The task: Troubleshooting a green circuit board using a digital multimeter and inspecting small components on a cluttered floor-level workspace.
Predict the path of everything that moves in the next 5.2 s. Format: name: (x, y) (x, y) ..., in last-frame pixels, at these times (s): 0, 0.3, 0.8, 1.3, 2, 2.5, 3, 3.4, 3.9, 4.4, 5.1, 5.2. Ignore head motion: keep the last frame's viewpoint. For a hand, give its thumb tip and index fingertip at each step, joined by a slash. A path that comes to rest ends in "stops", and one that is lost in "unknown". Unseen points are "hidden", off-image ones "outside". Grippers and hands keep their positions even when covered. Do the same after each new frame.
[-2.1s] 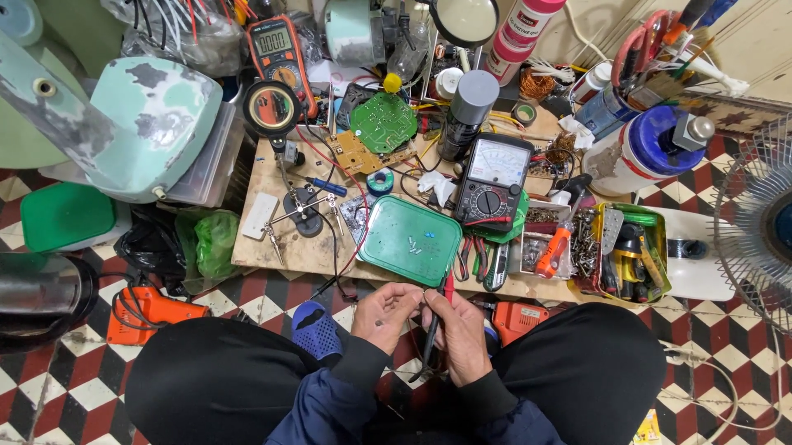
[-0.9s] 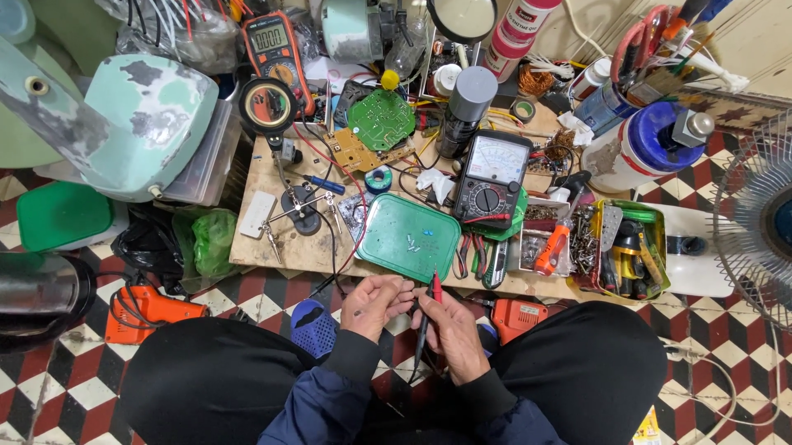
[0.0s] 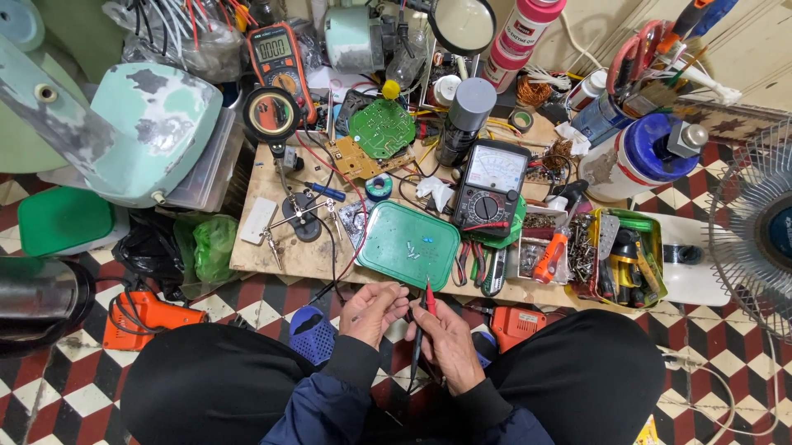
red test probe: (431, 300) (429, 301) (427, 304) (426, 304) (424, 305) (424, 305) (423, 306) (422, 309) (421, 314) (522, 217) (495, 192) (497, 192)
left hand: (391, 291)/(395, 288) (391, 292)/(394, 287) (390, 291)/(394, 287) (395, 291)/(396, 277) (388, 291)/(390, 277) stops
right hand: (422, 310)/(410, 306) (420, 312)/(409, 308) (417, 313)/(407, 313) (415, 314)/(405, 314) (414, 314)/(404, 315) (414, 315)/(405, 317) (411, 317)/(402, 316) (410, 319)/(403, 319) (406, 322)/(402, 328) (499, 209)/(497, 221) (485, 203)/(499, 212) (486, 202)/(499, 212)

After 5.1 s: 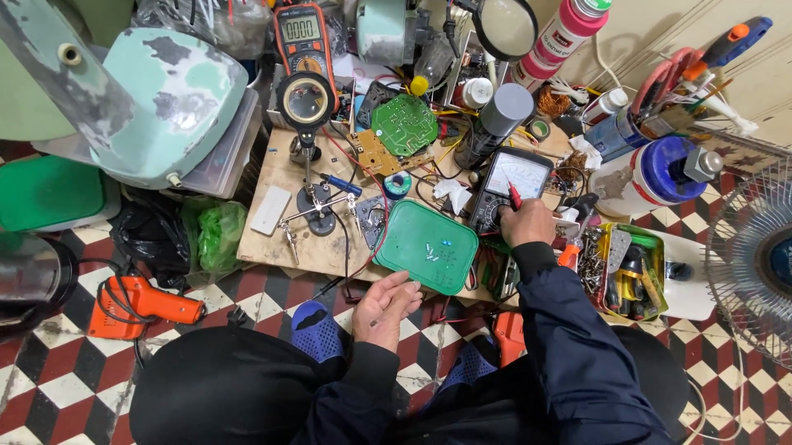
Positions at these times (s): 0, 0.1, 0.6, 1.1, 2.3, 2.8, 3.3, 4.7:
red test probe: (516, 199) (518, 200) (494, 243) (479, 292) (473, 295) (468, 296) (475, 295) (463, 328)
black test probe: hidden hidden hidden (470, 300) (463, 306) (458, 309) (444, 317) (430, 328)
tiny electronic component with wire leads: hidden hidden hidden hidden (444, 263) (443, 262) (439, 261) (438, 284)
left hand: (409, 292)/(405, 275) (408, 292)/(405, 276) (413, 261)/(406, 249) (429, 244)/(422, 240) (442, 265)/(431, 255) (445, 273)/(434, 261) (444, 282)/(431, 263) (438, 298)/(435, 276)
right hand: (506, 209)/(518, 219) (506, 209)/(518, 219) (487, 251)/(478, 250) (472, 300)/(468, 290) (467, 304)/(459, 291) (460, 304)/(453, 294) (468, 305)/(463, 290) (466, 303)/(452, 287)

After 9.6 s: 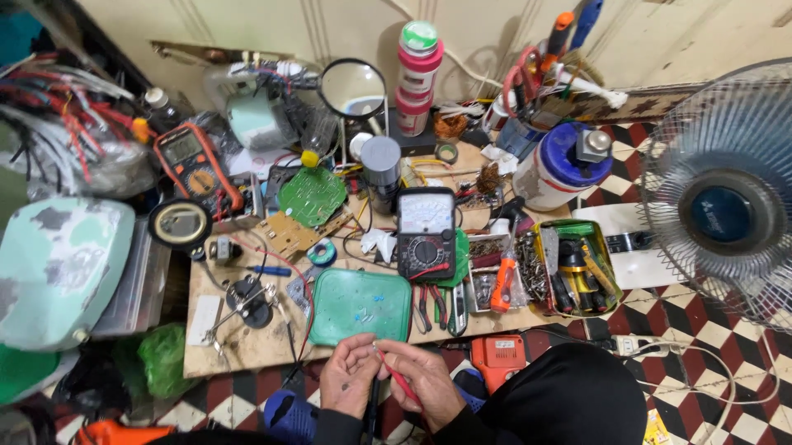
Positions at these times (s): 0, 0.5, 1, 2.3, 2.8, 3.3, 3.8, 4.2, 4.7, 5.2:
black test probe: (374, 391) (377, 399) (390, 401) (401, 397) (401, 398) (398, 397) (394, 391) (391, 395) (384, 393) (384, 390)
left hand: (376, 363)/(371, 340) (363, 355)/(363, 337) (361, 345)/(364, 330) (360, 341)/(365, 327) (361, 343)/(365, 330) (364, 345)/(366, 331) (372, 349)/(368, 330) (388, 351)/(382, 336) stops
right hand: (393, 357)/(379, 345) (387, 371)/(377, 363) (387, 374)/(383, 374) (396, 370)/(392, 363) (395, 371)/(391, 364) (393, 373)/(389, 369) (399, 367)/(391, 366) (396, 355)/(385, 340) stops

